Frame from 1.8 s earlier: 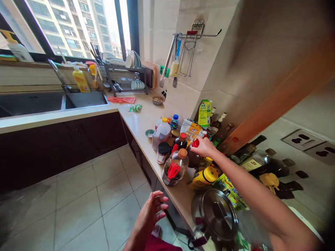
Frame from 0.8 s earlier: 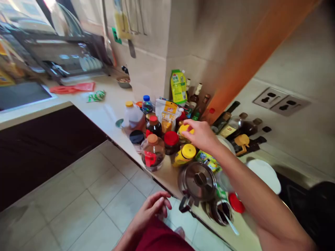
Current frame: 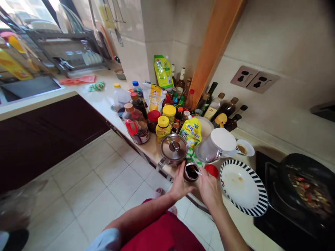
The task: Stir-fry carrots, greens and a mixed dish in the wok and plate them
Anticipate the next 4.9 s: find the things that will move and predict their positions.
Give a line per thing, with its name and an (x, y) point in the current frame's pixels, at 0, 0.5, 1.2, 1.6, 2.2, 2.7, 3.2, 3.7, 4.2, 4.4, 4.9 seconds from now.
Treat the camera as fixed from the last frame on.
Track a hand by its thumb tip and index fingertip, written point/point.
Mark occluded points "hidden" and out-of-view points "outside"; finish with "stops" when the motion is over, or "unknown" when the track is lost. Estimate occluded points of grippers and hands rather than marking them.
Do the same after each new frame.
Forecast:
open glass jar of dark sauce: (191, 173) (192, 176) (197, 190) (198, 192) (201, 196) (197, 196) (194, 197) (195, 203) (195, 202) (195, 198) (197, 201)
small metal spoon: (197, 172) (195, 180) (205, 188) (201, 196) (202, 199) (205, 197) (199, 202) (203, 199) (200, 200) (198, 202) (197, 207)
left hand: (196, 189)/(184, 161) (195, 185)/(191, 165) (197, 199)/(201, 177) (196, 200)/(203, 178) (198, 209)/(207, 184) (193, 209)/(204, 186) (189, 207)/(201, 184) (192, 218)/(204, 190) (190, 217)/(203, 190) (191, 212)/(202, 186) (194, 216)/(205, 190)
right hand: (201, 175)/(199, 172) (201, 184)/(197, 187) (213, 203)/(206, 197) (210, 207)/(205, 212) (212, 206)/(207, 212) (214, 208)/(207, 212) (209, 212)/(204, 218) (211, 211)/(204, 216) (209, 216)/(202, 215) (209, 216)/(202, 221) (210, 214)/(205, 221)

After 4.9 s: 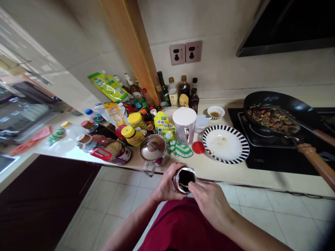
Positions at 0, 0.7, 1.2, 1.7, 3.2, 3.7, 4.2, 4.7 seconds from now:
open glass jar of dark sauce: (185, 180) (181, 181) (179, 176) (178, 170) (179, 158) stops
small metal spoon: (185, 185) (186, 175) (181, 177) (182, 168) hidden hidden hidden hidden
black wok with wooden handle: (276, 116) (276, 116) (276, 116) (276, 116) (276, 116) (281, 115) (286, 115) (288, 114)
metal spatula with wooden handle: (306, 127) (306, 127) (306, 127) (306, 127) (321, 129) outside outside outside
left hand: (187, 194)/(186, 167) (183, 194)/(183, 167) (182, 187)/(180, 164) (182, 180)/(175, 159) unknown
right hand: (196, 184)/(194, 192) (196, 179)/(189, 182) (192, 179)/(188, 185) (184, 175)/(186, 166) outside outside unknown

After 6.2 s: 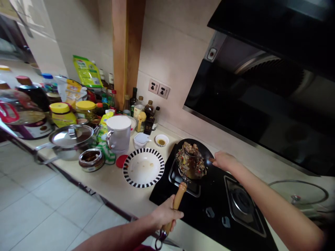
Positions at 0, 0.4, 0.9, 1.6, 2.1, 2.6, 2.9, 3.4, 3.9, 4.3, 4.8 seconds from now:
metal spatula with wooden handle: (204, 160) (217, 170) (221, 177) (214, 164) (216, 163) (216, 154) (209, 149) (205, 164) (214, 188) (211, 193) (215, 181)
right hand: (216, 163)/(216, 163) (237, 168)/(242, 168) (246, 172)/(247, 169) (237, 171)/(233, 173) (235, 167)/(236, 170) (241, 164)/(238, 161) (227, 152)/(228, 152) (219, 172)/(211, 165) (239, 227)/(234, 213) (233, 227)/(231, 226) (243, 202)/(238, 192)

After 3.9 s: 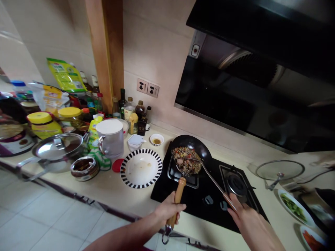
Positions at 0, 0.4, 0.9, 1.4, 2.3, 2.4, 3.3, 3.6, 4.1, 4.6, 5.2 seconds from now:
metal spatula with wooden handle: (210, 178) (208, 183) (211, 170) (182, 146) (180, 134) (181, 137) (223, 184) (205, 183) (212, 174) (203, 179) (205, 170)
right hand: (234, 207)/(229, 196) (229, 208)/(228, 208) (235, 185)/(231, 178) (197, 142)/(196, 144) (190, 132)/(189, 131) (189, 133)/(190, 133) (250, 215)/(242, 204) (221, 204)/(219, 198) (225, 195)/(224, 188) (219, 206)/(218, 196) (215, 188)/(215, 185)

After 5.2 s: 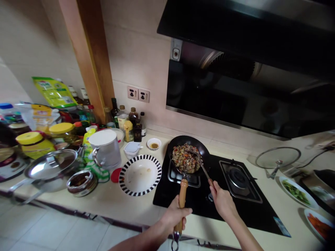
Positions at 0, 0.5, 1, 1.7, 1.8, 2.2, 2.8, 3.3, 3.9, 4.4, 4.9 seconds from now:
metal spatula with wooden handle: (203, 167) (205, 166) (213, 179) (204, 182) (204, 180) (205, 167) (196, 165) (197, 163) (205, 166) (217, 178) (206, 181)
left hand: (193, 207)/(184, 202) (193, 205)/(184, 202) (193, 206)/(184, 202) (195, 211)/(185, 204) (195, 212)/(184, 205) (192, 212)/(183, 206) (191, 213)/(183, 207) (193, 212)/(183, 207) (191, 211)/(183, 209) (193, 214)/(185, 211) (193, 214)/(184, 212)
right hand: (214, 184)/(214, 181) (212, 181)/(212, 179) (229, 204)/(227, 199) (223, 209)/(222, 200) (221, 208)/(221, 199) (216, 184)/(216, 178) (210, 183)/(209, 175) (203, 175)/(203, 169) (219, 185)/(217, 181) (232, 201)/(230, 193) (230, 208)/(225, 196)

